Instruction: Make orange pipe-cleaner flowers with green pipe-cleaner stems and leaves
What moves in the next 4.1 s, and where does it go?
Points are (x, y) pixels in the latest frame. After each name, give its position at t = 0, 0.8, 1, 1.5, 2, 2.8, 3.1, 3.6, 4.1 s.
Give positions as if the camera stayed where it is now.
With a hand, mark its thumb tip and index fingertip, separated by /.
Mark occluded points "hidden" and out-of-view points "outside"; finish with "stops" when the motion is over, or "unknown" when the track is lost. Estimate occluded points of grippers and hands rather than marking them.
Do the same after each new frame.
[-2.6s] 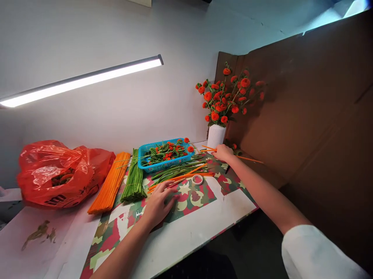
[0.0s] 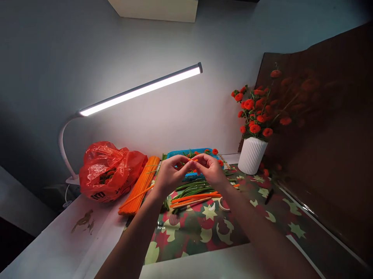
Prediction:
long orange pipe cleaner: (193, 161) (196, 168) (195, 171) (194, 168) (196, 169) (198, 168) (197, 169) (200, 170) (201, 167)
left hand: (194, 162)/(193, 166) (193, 167)/(193, 170) (193, 173)/(193, 178) (192, 168)/(190, 168) (195, 168)/(194, 169) (196, 171)/(195, 176) (196, 172)/(197, 176) (197, 171)/(198, 172) (194, 168)/(197, 169)
right hand: (191, 161)/(193, 161) (198, 166)/(195, 169) (195, 174)/(195, 177) (196, 168)/(197, 172) (200, 169)/(197, 171) (200, 167)/(201, 171) (200, 166)/(201, 171) (200, 168)/(203, 174) (203, 168)/(202, 171)

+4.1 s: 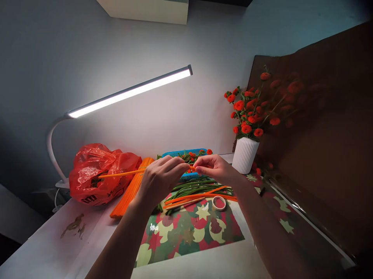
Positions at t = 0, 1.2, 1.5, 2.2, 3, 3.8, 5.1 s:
long orange pipe cleaner: (192, 168) (203, 220) (201, 225) (206, 231) (202, 242) (199, 229) (215, 209)
left hand: (185, 170)/(189, 171) (198, 225)/(201, 227) (196, 228)/(197, 233) (200, 237)/(202, 233) (197, 243)/(196, 254) (195, 234)/(194, 237) (173, 219)/(171, 226)
right hand: (193, 169)/(193, 172) (206, 221)/(209, 229) (205, 226)/(207, 231) (212, 229)/(215, 234) (208, 240)/(212, 248) (205, 230)/(208, 238) (249, 200)/(245, 198)

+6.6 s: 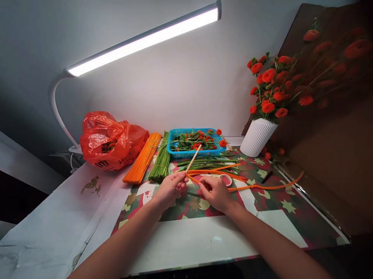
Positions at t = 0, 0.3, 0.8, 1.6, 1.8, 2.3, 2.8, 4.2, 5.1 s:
long orange pipe cleaner: (232, 190) (243, 186) (238, 178) (237, 177) (237, 176) (235, 180) (239, 179) (234, 182) (202, 182)
thin wooden stick: (192, 162) (208, 192) (203, 192) (208, 204) (202, 191) (209, 176) (213, 201) (205, 195) (204, 181)
left hand: (187, 171)/(186, 180) (192, 191)/(186, 194) (199, 192)/(190, 197) (197, 195)/(190, 199) (195, 188)/(194, 194) (193, 183)/(192, 196) (198, 197)/(193, 206) (195, 194)/(190, 207) (192, 186)/(190, 197)
right hand: (201, 183)/(201, 191) (203, 184)/(204, 188) (199, 186)/(200, 193) (199, 190)/(202, 196) (200, 188)/(202, 194) (199, 185)/(200, 190) (204, 187)/(216, 193) (201, 187)/(207, 195) (203, 182)/(214, 191)

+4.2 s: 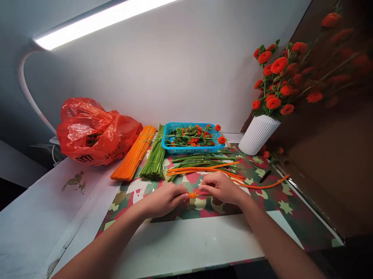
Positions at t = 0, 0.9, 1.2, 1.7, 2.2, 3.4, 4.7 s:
long orange pipe cleaner: (233, 182) (199, 181) (195, 187) (194, 179) (194, 179) (198, 191) (197, 190)
thin wooden stick: (201, 195) (200, 180) (205, 185) (203, 177) (200, 177) (204, 190) (202, 189)
left hand: (190, 195)/(184, 208) (188, 186)/(185, 197) (189, 187)/(187, 202) (185, 181)/(182, 194) (187, 182)/(183, 194) (187, 191)/(180, 204) (186, 190)/(178, 203)
right hand: (197, 187)/(204, 195) (200, 181)/(211, 191) (201, 182)/(209, 192) (203, 181)/(203, 190) (202, 179)/(202, 185) (207, 180)/(208, 185) (202, 192)/(205, 191)

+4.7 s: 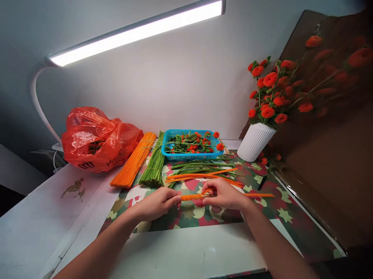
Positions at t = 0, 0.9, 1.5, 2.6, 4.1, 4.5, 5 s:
long orange pipe cleaner: (195, 197) (192, 191) (193, 183) (198, 187) (195, 207) (188, 190) (188, 207)
thin wooden stick: (201, 196) (199, 190) (196, 181) (200, 185) (198, 209) (193, 187) (196, 211)
left hand: (185, 197)/(177, 210) (184, 190)/(177, 204) (184, 187)/(179, 201) (192, 197)/(192, 211) (195, 209)/(181, 217) (188, 188)/(177, 202) (194, 208)/(179, 217)
right hand: (201, 199)/(204, 198) (199, 191)/(204, 192) (201, 181)/(201, 180) (206, 175)/(205, 177) (201, 197)/(210, 206) (195, 201)/(199, 212) (196, 200)/(214, 204)

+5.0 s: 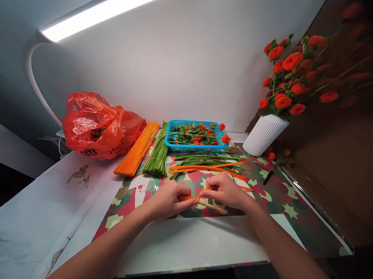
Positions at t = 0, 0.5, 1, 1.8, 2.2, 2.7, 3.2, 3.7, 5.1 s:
long orange pipe cleaner: (191, 198) (189, 184) (190, 197) (190, 183) (190, 191) (191, 195) (191, 184) (189, 182) (191, 174)
thin wooden stick: (199, 202) (197, 183) (200, 200) (198, 184) (197, 194) (199, 197) (198, 184) (196, 182) (197, 173)
left hand: (198, 199)/(182, 207) (192, 180)/(178, 192) (195, 195)/(179, 204) (188, 184)/(173, 192) (190, 188)/(173, 196) (190, 193)/(175, 202) (187, 182)/(173, 193) (186, 180)/(174, 192) (185, 175)/(171, 186)
right hand: (199, 192)/(218, 196) (198, 189)/(211, 202) (200, 192)/(214, 197) (200, 188)/(212, 198) (204, 181)/(219, 192) (204, 187)/(221, 195) (206, 179)/(218, 192) (207, 179)/(212, 193) (210, 173)/(211, 179)

